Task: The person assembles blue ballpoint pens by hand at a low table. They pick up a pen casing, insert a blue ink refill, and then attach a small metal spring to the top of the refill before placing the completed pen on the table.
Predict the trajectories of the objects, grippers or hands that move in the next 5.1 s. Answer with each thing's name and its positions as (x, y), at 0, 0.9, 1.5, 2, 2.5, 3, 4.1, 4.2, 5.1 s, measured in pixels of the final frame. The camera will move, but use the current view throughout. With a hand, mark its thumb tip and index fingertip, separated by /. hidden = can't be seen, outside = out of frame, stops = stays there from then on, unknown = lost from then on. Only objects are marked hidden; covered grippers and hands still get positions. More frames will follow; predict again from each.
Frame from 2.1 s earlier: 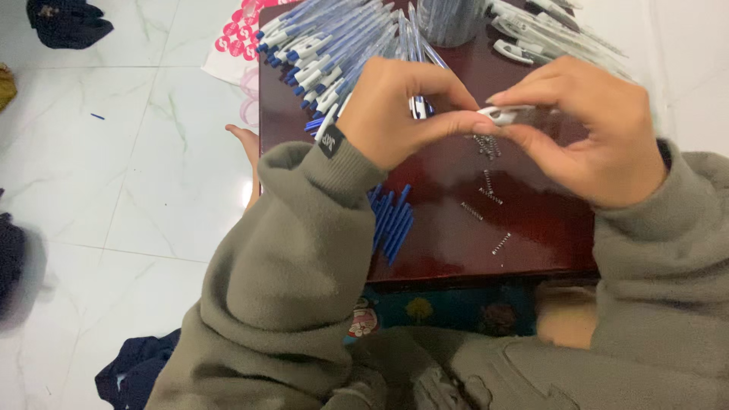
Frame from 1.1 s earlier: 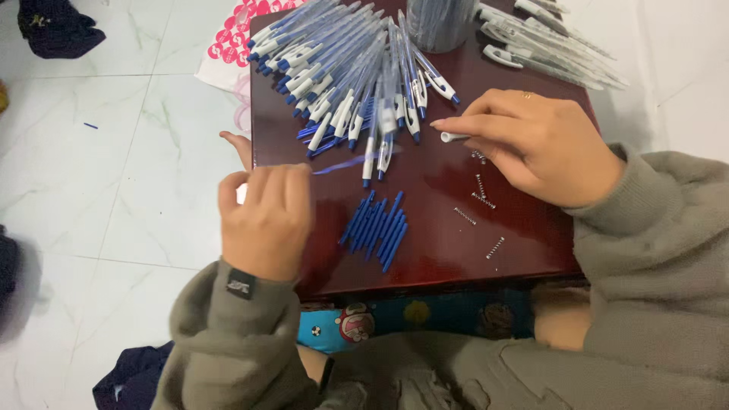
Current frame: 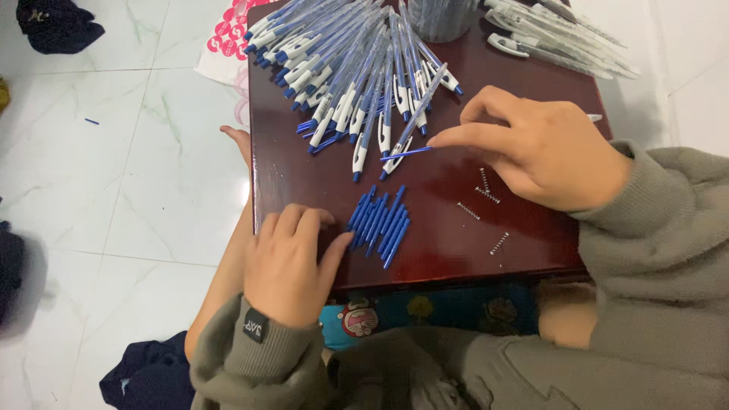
clear pen casing with white clip: (513, 133) (507, 140) (509, 140) (498, 181) (401, 124) (391, 82) stops
clear pen casing with white clip: (538, 55) (538, 55) (538, 55) (538, 55) (532, 54) (527, 53) (521, 75) (512, 89) (500, 102)
blue plastic pen plunger: (358, 212) (359, 183) (361, 183) (369, 202) hidden hidden hidden hidden hidden
small metal spring: hidden hidden hidden hidden hidden hidden (455, 108) (447, 94) (447, 100)
left hand: (347, 234)/(327, 227) (340, 196)/(334, 201) (341, 194)/(335, 199) (418, 201)/(403, 206) (319, 154)/(343, 154) (337, 116)/(322, 91) (443, 114)/(433, 119) (434, 99)/(424, 106) (435, 105)/(427, 112)
right hand: (493, 142)/(436, 139) (496, 148)/(437, 150) (493, 153)/(435, 150) (466, 190)/(409, 193) (470, 126)/(463, 80) (520, 71)/(535, 47) (499, 79)/(517, 69) (501, 89)/(500, 84) (493, 102)/(488, 92)

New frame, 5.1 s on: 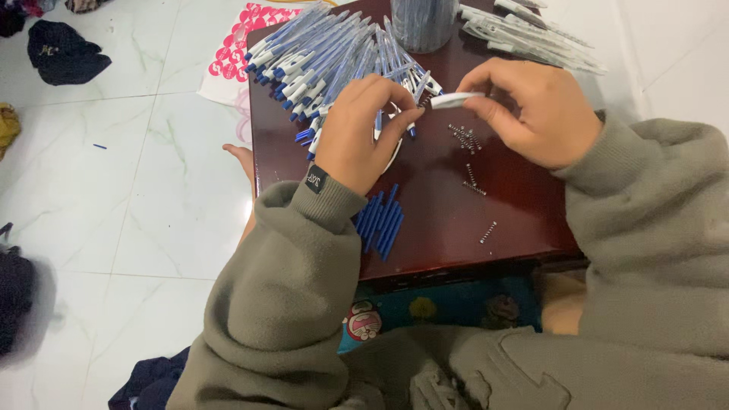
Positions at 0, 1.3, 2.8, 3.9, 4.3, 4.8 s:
clear pen casing with white clip: (473, 100) (486, 69) (477, 123) (487, 119) (497, 130) (503, 129)
thin blue ink refill: hidden hidden (271, 187) (413, 136) (415, 147) (403, 153)
left hand: (415, 106)/(409, 114) (300, 127)/(297, 132) (243, 216)/(237, 220) (348, 162)/(374, 151) (356, 166)/(383, 156) (358, 165)/(371, 159)
right hand: (469, 102)/(464, 94) (490, 61)/(483, 96) (448, 133)/(440, 135) (466, 114)/(436, 120) (452, 128)/(435, 130) (466, 133)/(426, 141)

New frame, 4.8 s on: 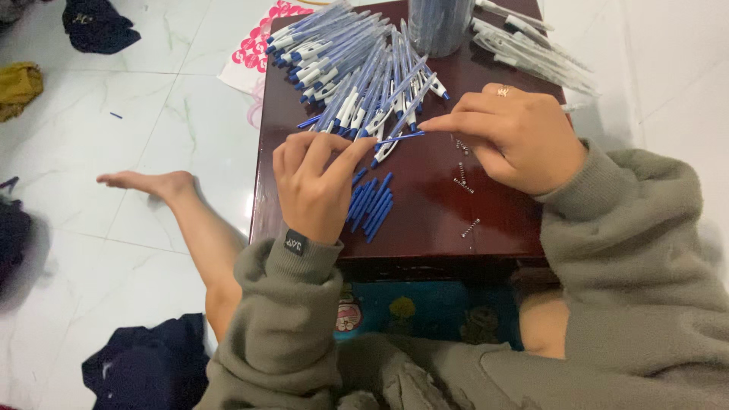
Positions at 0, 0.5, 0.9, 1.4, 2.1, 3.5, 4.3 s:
clear pen casing with white clip: (496, 118) (491, 141) (499, 135) (500, 129) (499, 132) (485, 142) (434, 117)
thin blue ink refill: (401, 137) (409, 155) (415, 146) (414, 135) (413, 139) hidden hidden
blue plastic pen plunger: (352, 180) (352, 180) (352, 180) (359, 175) (365, 174) (384, 176) hidden
left hand: (356, 142)/(370, 137) (374, 172)/(358, 156) (343, 189)/(336, 193) (346, 187)/(342, 174) (346, 177)/(338, 178) (367, 186)/(368, 174) (385, 148)/(378, 154)
right hand: (463, 126)/(424, 128) (452, 153)/(421, 150) (462, 146)/(430, 142) (469, 133)/(427, 127) (473, 141)/(427, 132) (445, 146)/(408, 158) (482, 110)/(479, 59)

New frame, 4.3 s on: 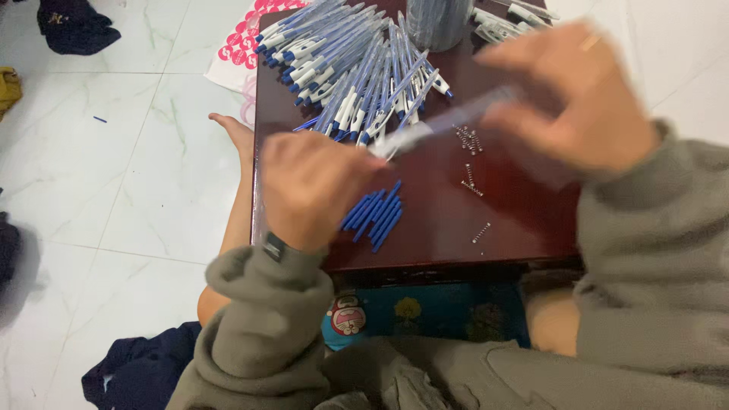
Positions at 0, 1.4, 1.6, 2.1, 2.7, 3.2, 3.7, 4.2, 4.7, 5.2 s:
clear pen casing with white clip: hidden (512, 60) (508, 64) (481, 96) (492, 78) (491, 80) (476, 90) (504, 62) (476, 100) (473, 109)
small metal spring: hidden (446, 72) (446, 73) (456, 56) (436, 76) (431, 83) hidden hidden hidden hidden
left hand: (387, 160)/(380, 166) (427, 78)/(426, 81) (426, 78)/(425, 84) (436, 63)/(436, 65) (420, 77)/(419, 84) (410, 80)/(414, 91) (439, 88)/(429, 83) (329, 146)/(324, 141) (323, 142)/(333, 156) (251, 160)/(274, 170)
right hand: (488, 114)/(484, 60) (535, 58)/(525, 59) (528, 63)/(519, 62) (501, 89)/(485, 90) (505, 75)/(501, 77) (493, 73)/(499, 70) (490, 94)/(468, 81) (514, 69)/(490, 63) (476, 106)/(464, 99) (476, 117)/(453, 98)

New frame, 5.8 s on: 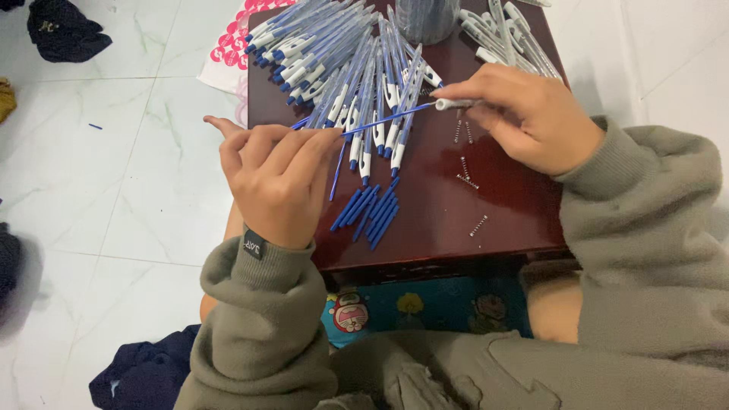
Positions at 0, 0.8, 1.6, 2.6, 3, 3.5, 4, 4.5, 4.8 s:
clear pen casing with white clip: (470, 104) (472, 155) (458, 159) (455, 167) (431, 180) (380, 125) (294, 24) hidden hidden
clear pen casing with white clip: hidden hidden hidden hidden hidden hidden (510, 71) (556, 36) (509, 12)
thin blue ink refill: (387, 118) (378, 159) (368, 172) (368, 186) hidden hidden hidden hidden hidden
left hand: (327, 127)/(337, 138) (336, 197)/(319, 184) (338, 221)/(328, 226) (318, 216)/(311, 222) (352, 220)/(342, 217) (344, 149)/(329, 159) (294, 52)/(265, 59) (462, 138)/(462, 114) (455, 133)/(441, 120)
right hand: (474, 109)/(439, 96) (471, 163)/(399, 152) (449, 168)/(384, 164) (450, 180)/(383, 178) (425, 180)/(377, 188) (419, 165)/(394, 122) (494, 86)/(502, 55) (545, 25)/(539, 27) outside

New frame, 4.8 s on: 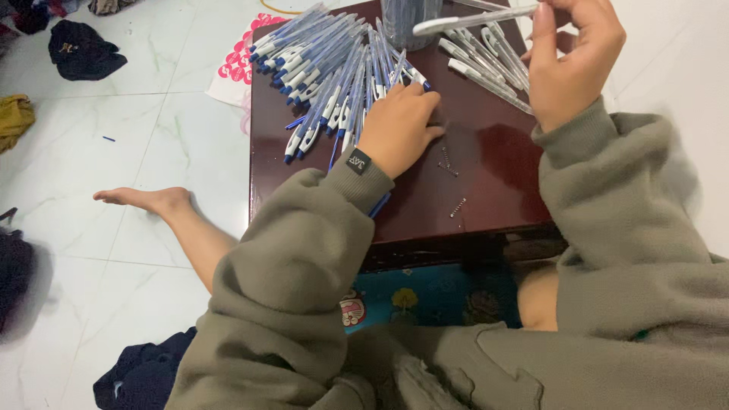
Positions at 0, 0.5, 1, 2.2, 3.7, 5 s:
clear pen casing with white clip: (478, 18) (484, 58) (484, 55) (471, 47) (462, 120) (463, 136)
thin blue ink refill: hidden hidden hidden hidden (323, 158) (381, 150)
left hand: (442, 130)/(428, 118) (431, 130)/(428, 111) (429, 85)/(433, 83) (418, 73)/(422, 60) (277, 197)/(295, 198) (346, 194)/(335, 202)
right hand: (546, 2)/(539, 2) (552, 8)/(532, 19) (548, 7)/(530, 25) outside/(525, 26) (432, 127)/(410, 114) (450, 146)/(398, 143)

